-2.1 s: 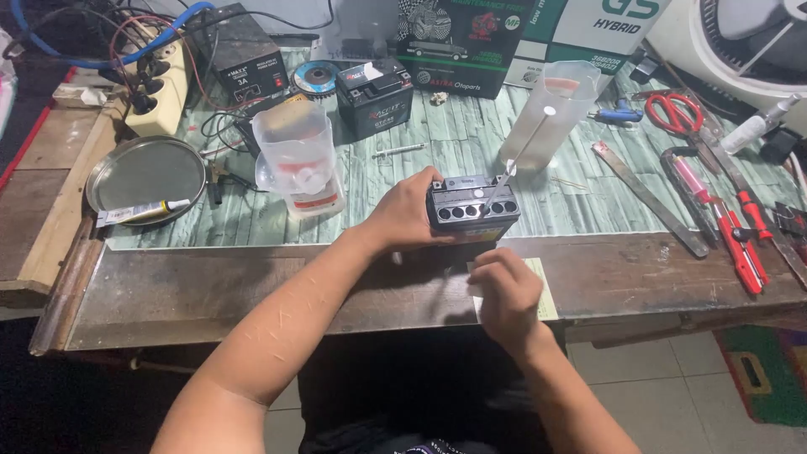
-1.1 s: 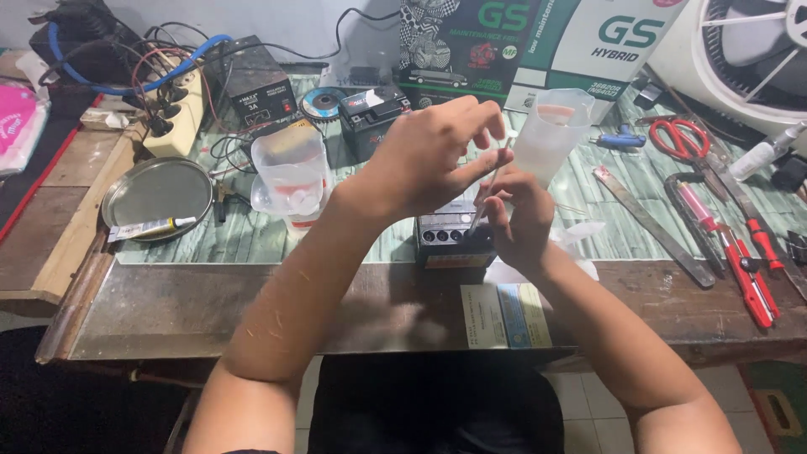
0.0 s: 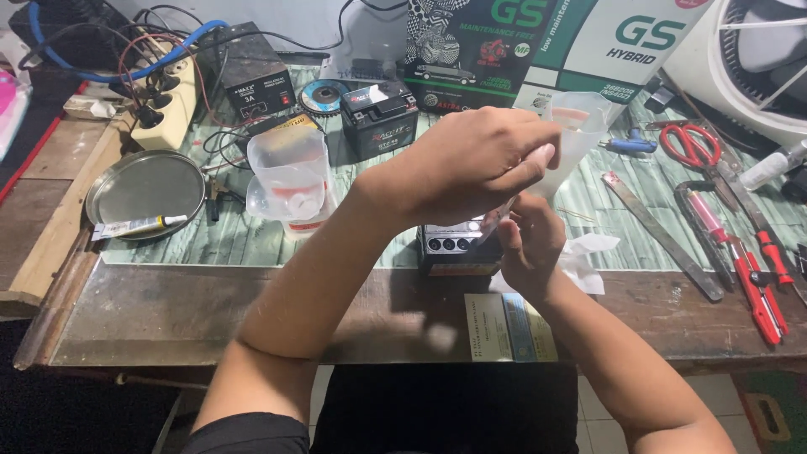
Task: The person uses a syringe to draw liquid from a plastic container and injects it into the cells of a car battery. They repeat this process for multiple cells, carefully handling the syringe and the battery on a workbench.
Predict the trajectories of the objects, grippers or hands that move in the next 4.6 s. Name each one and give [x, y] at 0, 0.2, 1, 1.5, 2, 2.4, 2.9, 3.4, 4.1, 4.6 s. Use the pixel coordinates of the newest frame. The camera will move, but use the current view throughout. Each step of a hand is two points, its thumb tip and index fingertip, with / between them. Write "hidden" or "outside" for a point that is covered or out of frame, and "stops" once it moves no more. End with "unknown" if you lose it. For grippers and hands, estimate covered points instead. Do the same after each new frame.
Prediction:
thin clear syringe with white plunger: [501, 212] [496, 217] [497, 211] [497, 214] [495, 215] [503, 215] [466, 195] [261, 110] [291, 98] [287, 116]
left hand: [549, 157]/[535, 165] [554, 152]/[534, 165] [549, 142]/[546, 165] [527, 163]/[536, 167] [524, 182]/[533, 172] [540, 186]/[537, 178] [343, 17]/outside [301, 81]/[261, 46] [299, 91]/[290, 96] [288, 134]/[290, 120]
right hand: [510, 224]/[502, 208] [506, 218]/[502, 210] [506, 212]/[498, 203] [505, 215]/[493, 206] [498, 210]/[492, 204] [513, 213]/[509, 204] [491, 157]/[489, 141] [285, 93]/[301, 80] [295, 109]/[304, 112] [289, 134]/[300, 138]

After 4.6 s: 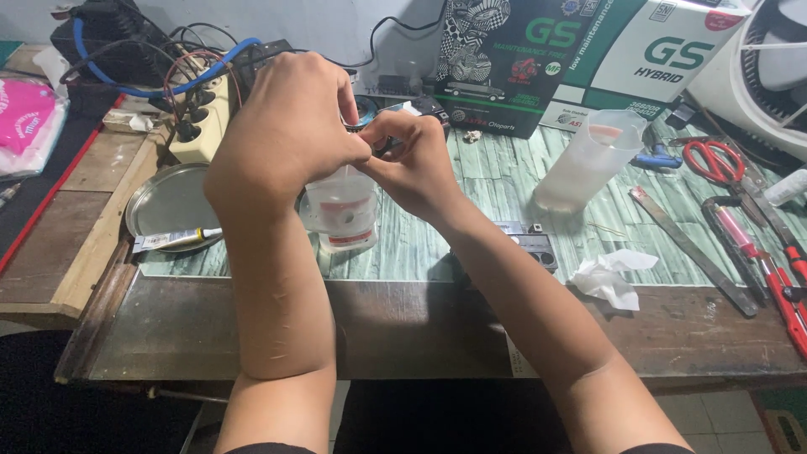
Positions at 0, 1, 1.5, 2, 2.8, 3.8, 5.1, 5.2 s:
thin clear syringe with white plunger: [353, 134] [347, 131] [344, 130] [346, 127] [342, 122] [407, 103] [615, 163] [617, 169]
left hand: [349, 150]/[352, 137] [340, 141]/[347, 111] [335, 134]/[339, 95] [344, 138]/[340, 81] [338, 131]/[337, 56] [414, 97]/[406, 77] [491, 100]/[451, 74] [471, 105]/[433, 83]
right hand: [346, 150]/[355, 154] [343, 156]/[362, 163] [340, 159]/[360, 166] [341, 161]/[366, 168] [340, 165]/[351, 166] [382, 142]/[388, 141] [610, 154]/[614, 161] [611, 161]/[614, 163]

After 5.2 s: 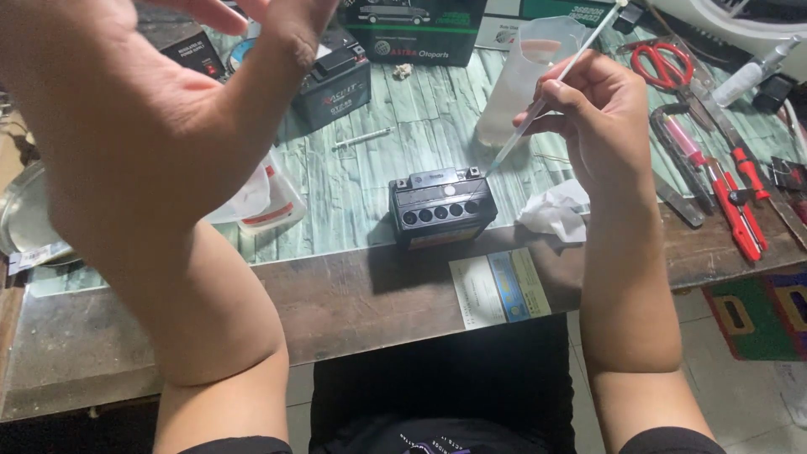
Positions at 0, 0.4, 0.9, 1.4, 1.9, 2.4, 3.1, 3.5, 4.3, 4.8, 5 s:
thin clear syringe with white plunger: [551, 91] [541, 102] [539, 114] hidden hidden hidden hidden hidden hidden hidden hidden
left hand: [309, 30]/[247, 3] [321, 49]/[275, 44] outside/[335, 21] [582, 113]/[563, 66] [575, 126]/[557, 117] [574, 127]/[549, 138] [530, 128]/[523, 141] [559, 136]/[536, 146] [562, 142]/[553, 119] [555, 155]/[539, 140] [555, 160]/[540, 144]
right hand: [543, 82]/[547, 84] [536, 95]/[542, 97] [523, 130]/[527, 124] [496, 141]/[488, 139] [528, 124]/[528, 105] [545, 116]/[528, 108] [524, 135]/[517, 133] [528, 175]/[526, 176] [498, 156]/[502, 162] [496, 150]/[498, 157] [499, 149]/[499, 157]

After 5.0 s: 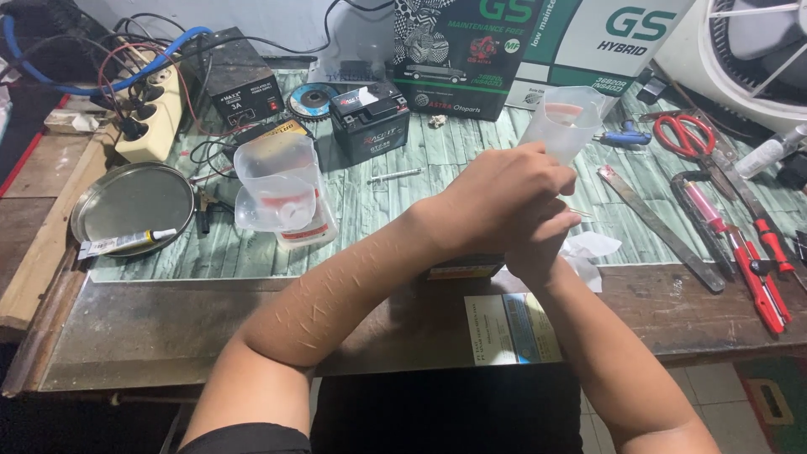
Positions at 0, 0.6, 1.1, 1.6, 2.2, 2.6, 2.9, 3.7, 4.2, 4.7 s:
thin clear syringe with white plunger: hidden hidden hidden [555, 189] [317, 84] [314, 96] [303, 115] [293, 121] stops
left hand: [569, 212]/[556, 196] [584, 243]/[535, 204] [567, 257]/[556, 175] [538, 182]/[532, 176] [320, 72]/[294, 81] [324, 100]/[301, 92] [300, 112]/[295, 112] [272, 132]/[277, 136] [278, 146]/[280, 142] [271, 143]/[280, 140]
right hand: [521, 199]/[520, 206] [510, 196]/[510, 208] [507, 194]/[513, 212] [547, 193]/[535, 192] [307, 89]/[335, 123] [301, 106]/[320, 130] [306, 133]/[322, 148] [291, 146]/[295, 142] [282, 148]/[302, 148] [284, 153]/[297, 153]

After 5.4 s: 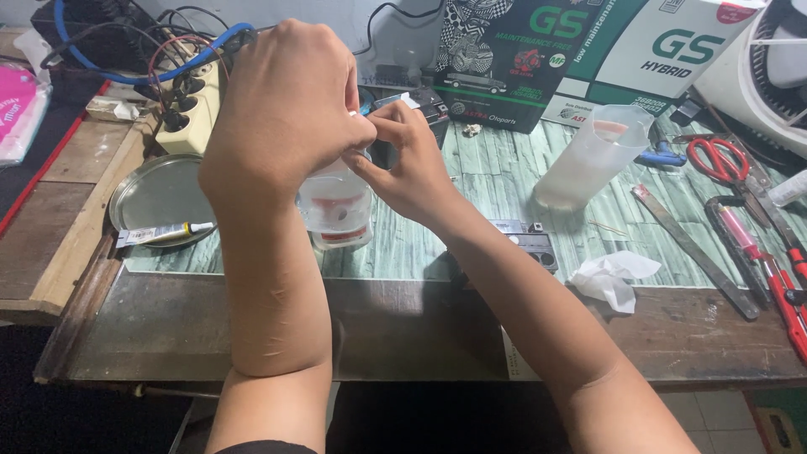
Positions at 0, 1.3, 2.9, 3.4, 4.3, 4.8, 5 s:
thin clear syringe with white plunger: [357, 115] [356, 105] [586, 157] [561, 175] [568, 182] [538, 218] [537, 221]
left hand: [337, 131]/[339, 122] [350, 104]/[348, 104] unknown
right hand: [343, 153]/[353, 152] [342, 154]/[362, 155] [596, 150]/[592, 156] [573, 170]/[563, 167] [558, 201]/[554, 197] [535, 209]/[535, 207] [539, 210]/[536, 208]

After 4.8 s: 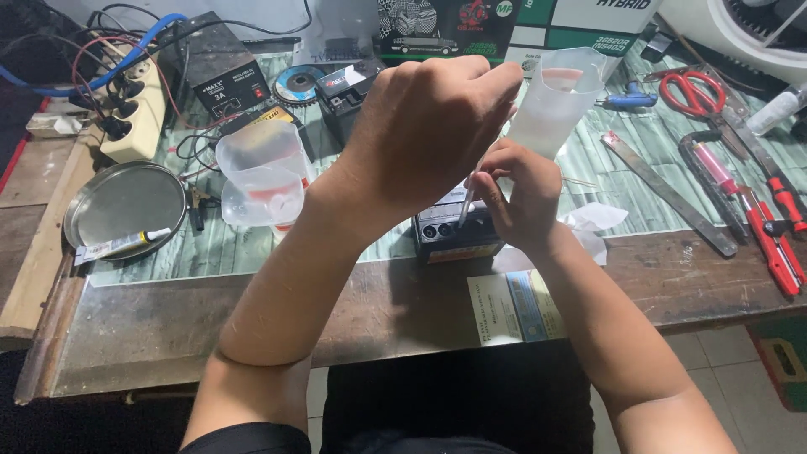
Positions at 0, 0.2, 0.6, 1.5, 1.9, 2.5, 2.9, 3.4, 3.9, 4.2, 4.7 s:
thin clear syringe with white plunger: [474, 183] [473, 186] [471, 191] [470, 187] [470, 189] [469, 197] [467, 205] [466, 212] [482, 126] [302, 77] [281, 107]
left hand: [501, 92]/[490, 99] [489, 94]/[484, 109] [479, 104]/[477, 120] [492, 105]/[470, 127] [469, 117]/[455, 137] [441, 159]/[442, 170] [451, 165]/[449, 172] [451, 171]/[453, 177] [399, 62]/[377, 49] [221, 11]/[188, 22] [259, 133]/[276, 94]
right hand: [473, 174]/[475, 171] [476, 174]/[477, 173] [473, 177]/[473, 176] [467, 177]/[473, 175] [470, 177]/[474, 177] [475, 175]/[480, 181] [474, 175]/[481, 178] [474, 177]/[481, 180] [496, 99]/[501, 99] [307, 45]/[339, 42] [284, 110]/[295, 90]

